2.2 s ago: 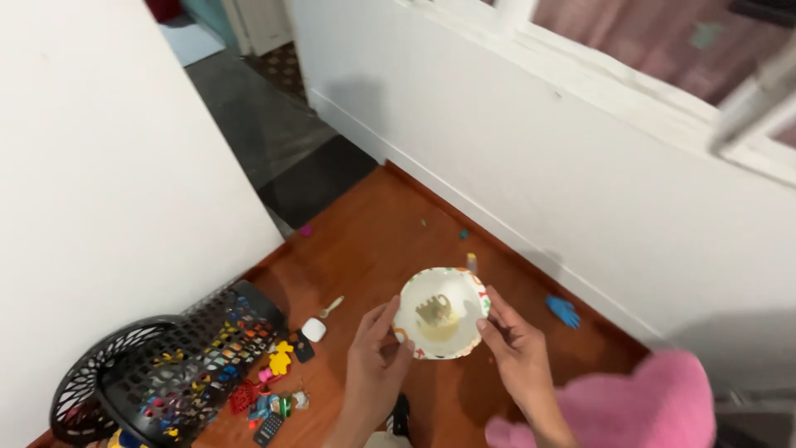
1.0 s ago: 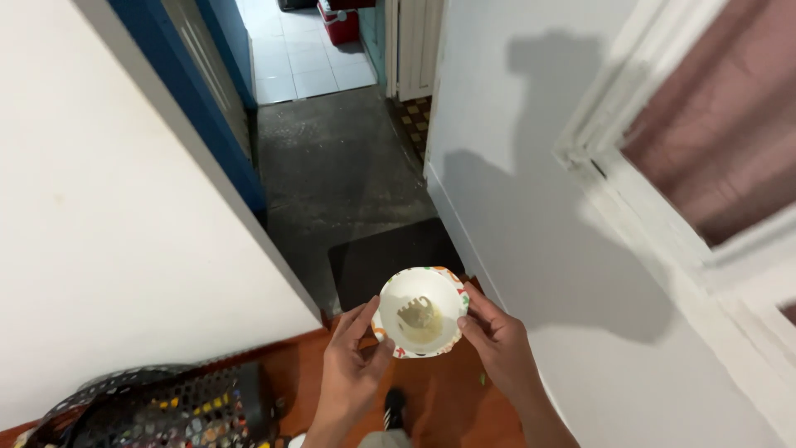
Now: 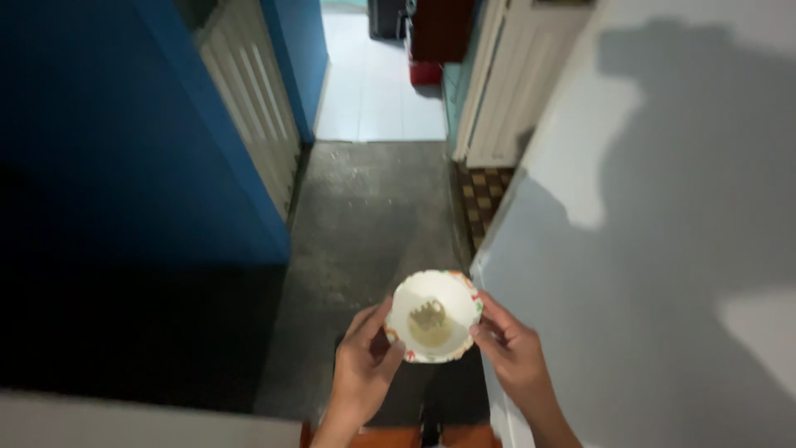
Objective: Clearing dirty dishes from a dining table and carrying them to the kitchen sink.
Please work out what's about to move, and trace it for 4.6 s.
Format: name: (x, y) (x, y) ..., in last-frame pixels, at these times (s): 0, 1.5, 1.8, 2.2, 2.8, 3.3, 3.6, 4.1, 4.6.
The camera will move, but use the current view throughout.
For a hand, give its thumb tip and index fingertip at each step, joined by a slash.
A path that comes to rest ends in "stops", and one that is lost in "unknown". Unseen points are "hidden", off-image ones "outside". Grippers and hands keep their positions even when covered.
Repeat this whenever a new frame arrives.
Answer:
small white bowl with colorful patterned rim: (433, 316) (355, 58) (350, 26) outside outside outside outside outside outside
left hand: (398, 344)/(387, 301) (337, 64)/(329, 49) (336, 30)/(328, 16) outside outside outside outside outside outside
right hand: (473, 328)/(478, 293) (380, 65)/(381, 54) (374, 34)/(377, 25) (363, 6)/outside outside outside outside outside outside

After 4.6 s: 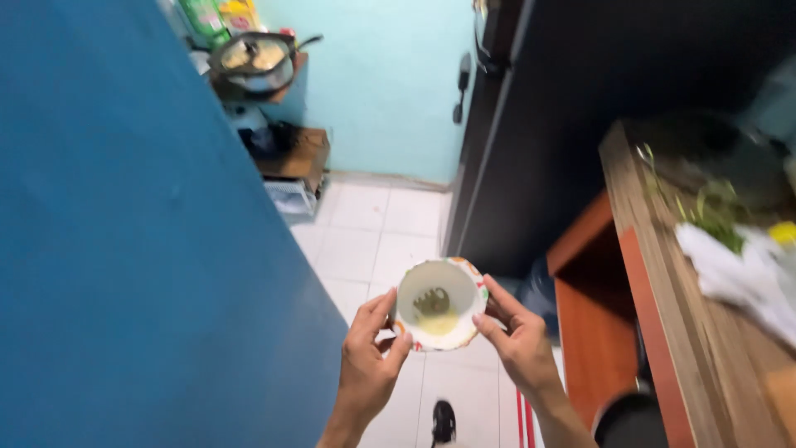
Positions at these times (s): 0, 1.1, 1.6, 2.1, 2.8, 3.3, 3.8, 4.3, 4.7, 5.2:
small white bowl with colorful patterned rim: (439, 304) (323, 111) (263, 93) (194, 90) (54, 98) outside outside outside outside outside
left hand: (410, 334)/(397, 288) (309, 121)/(290, 102) (257, 98)/(234, 89) (191, 97)/(163, 89) (44, 104)/(13, 97) outside outside outside outside outside
right hand: (476, 318)/(486, 280) (347, 103)/(344, 88) (285, 81)/(275, 73) (212, 74)/(201, 72) (75, 83)/(66, 80) outside outside outside outside outside

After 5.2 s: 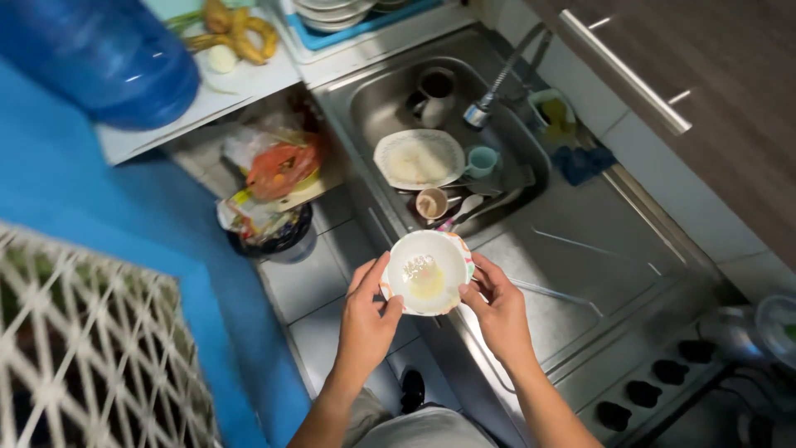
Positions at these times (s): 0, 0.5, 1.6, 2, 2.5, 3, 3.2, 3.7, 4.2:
small white bowl with colorful patterned rim: (427, 273) (444, 221) (452, 217) (455, 215) (455, 215) hidden hidden hidden hidden
left hand: (399, 298)/(388, 254) (415, 225)/(423, 190) (425, 215)/(440, 190) (481, 278)/(517, 252) outside outside outside unknown
right hand: (461, 289)/(470, 255) (463, 243)/(480, 227) (462, 237)/(482, 228) (495, 294)/(537, 295) outside outside outside unknown

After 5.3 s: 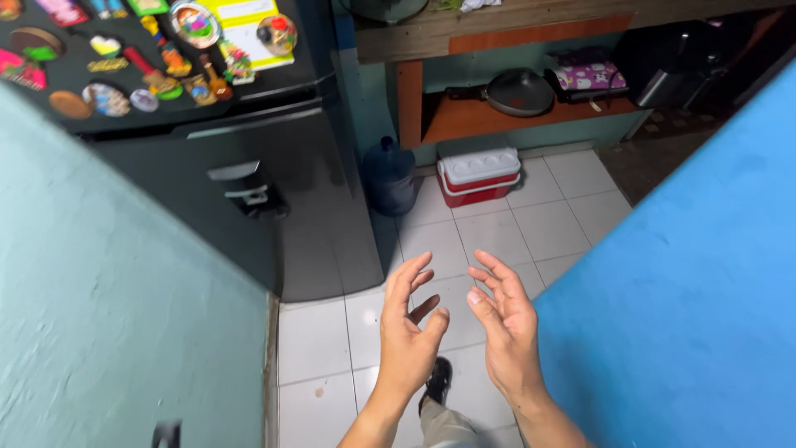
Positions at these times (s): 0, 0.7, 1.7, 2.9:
left hand: (442, 314)/(428, 255) (515, 123)/(521, 80) (667, 32)/(693, 5) outside
right hand: (472, 296)/(479, 258) (535, 113)/(548, 95) (686, 49)/(713, 38) outside

